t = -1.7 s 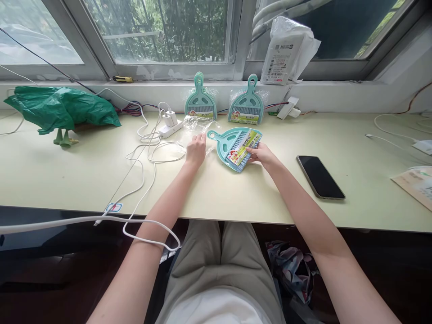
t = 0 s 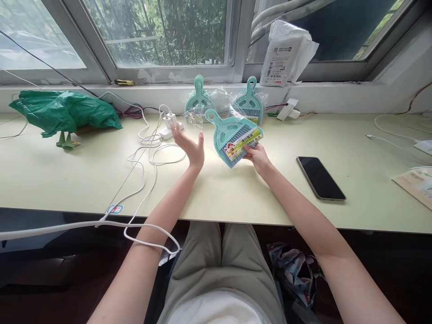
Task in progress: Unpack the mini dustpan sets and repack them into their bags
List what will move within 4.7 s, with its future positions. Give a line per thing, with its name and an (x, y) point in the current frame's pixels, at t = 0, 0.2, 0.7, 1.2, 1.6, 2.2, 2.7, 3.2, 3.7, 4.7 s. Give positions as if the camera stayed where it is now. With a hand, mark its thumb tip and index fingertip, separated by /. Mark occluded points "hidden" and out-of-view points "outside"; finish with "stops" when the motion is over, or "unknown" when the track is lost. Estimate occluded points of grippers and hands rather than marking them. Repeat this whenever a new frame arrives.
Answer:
teal mini dustpan and brush set: (234, 139) (234, 137) (235, 136) (237, 135) (237, 135) (241, 131) (230, 142) (232, 141) (233, 140) (237, 134)
clear plastic bag: (219, 113) (219, 113) (223, 113) (227, 113) (226, 113) (233, 110) (219, 125) (220, 124) (222, 124) (227, 112)
left hand: (200, 133)/(187, 118) (211, 133)/(210, 127) (225, 143)/(230, 140) (231, 146)/(234, 143) (229, 144)/(232, 141) (217, 136)/(210, 127) (225, 144)/(222, 144) (223, 145)/(231, 141) (225, 151)/(234, 146) (224, 136)/(211, 127)

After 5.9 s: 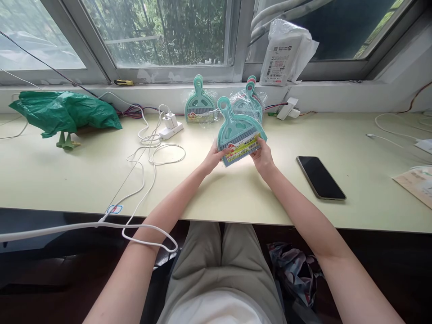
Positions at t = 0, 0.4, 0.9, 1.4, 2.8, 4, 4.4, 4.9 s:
teal mini dustpan and brush set: (238, 135) (238, 134) (237, 132) (236, 131) (241, 126) (238, 128) stops
clear plastic bag: (237, 115) (234, 112) (232, 111) (230, 112) (241, 123) (238, 125) stops
right hand: (256, 136)/(255, 138) (253, 135)/(251, 135) (245, 141)/(250, 134) (245, 141)/(245, 137) (248, 140)/(250, 134) (250, 138)/(248, 136) stops

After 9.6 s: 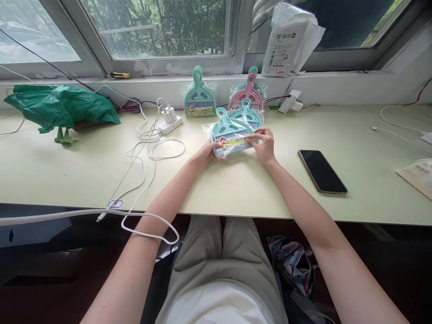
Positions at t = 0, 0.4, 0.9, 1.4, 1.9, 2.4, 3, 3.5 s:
teal mini dustpan and brush set: (231, 135) (234, 134) (240, 129) (238, 127) (239, 124) (284, 111) (275, 116) (262, 120)
clear plastic bag: (229, 135) (233, 135) (239, 128) (238, 127) (239, 124) (283, 110) (274, 115) (262, 119)
bagged teal mini dustpan set: (245, 118) (245, 118) (245, 118) (245, 118) (245, 118) (245, 118) (245, 117) (238, 113)
left hand: (224, 146)/(227, 140) (225, 147)/(228, 140) (233, 155)/(230, 127) (223, 141)/(225, 138) (219, 137)/(220, 128) (221, 142)/(225, 132) (234, 128)/(233, 130) (231, 129)/(230, 127)
right hand: (247, 138)/(246, 137) (246, 140)/(247, 139) (253, 139)/(253, 136) (248, 139)/(252, 134) (250, 135)/(253, 132) (283, 131)/(286, 125) (278, 132)/(282, 129) (270, 131)/(275, 130)

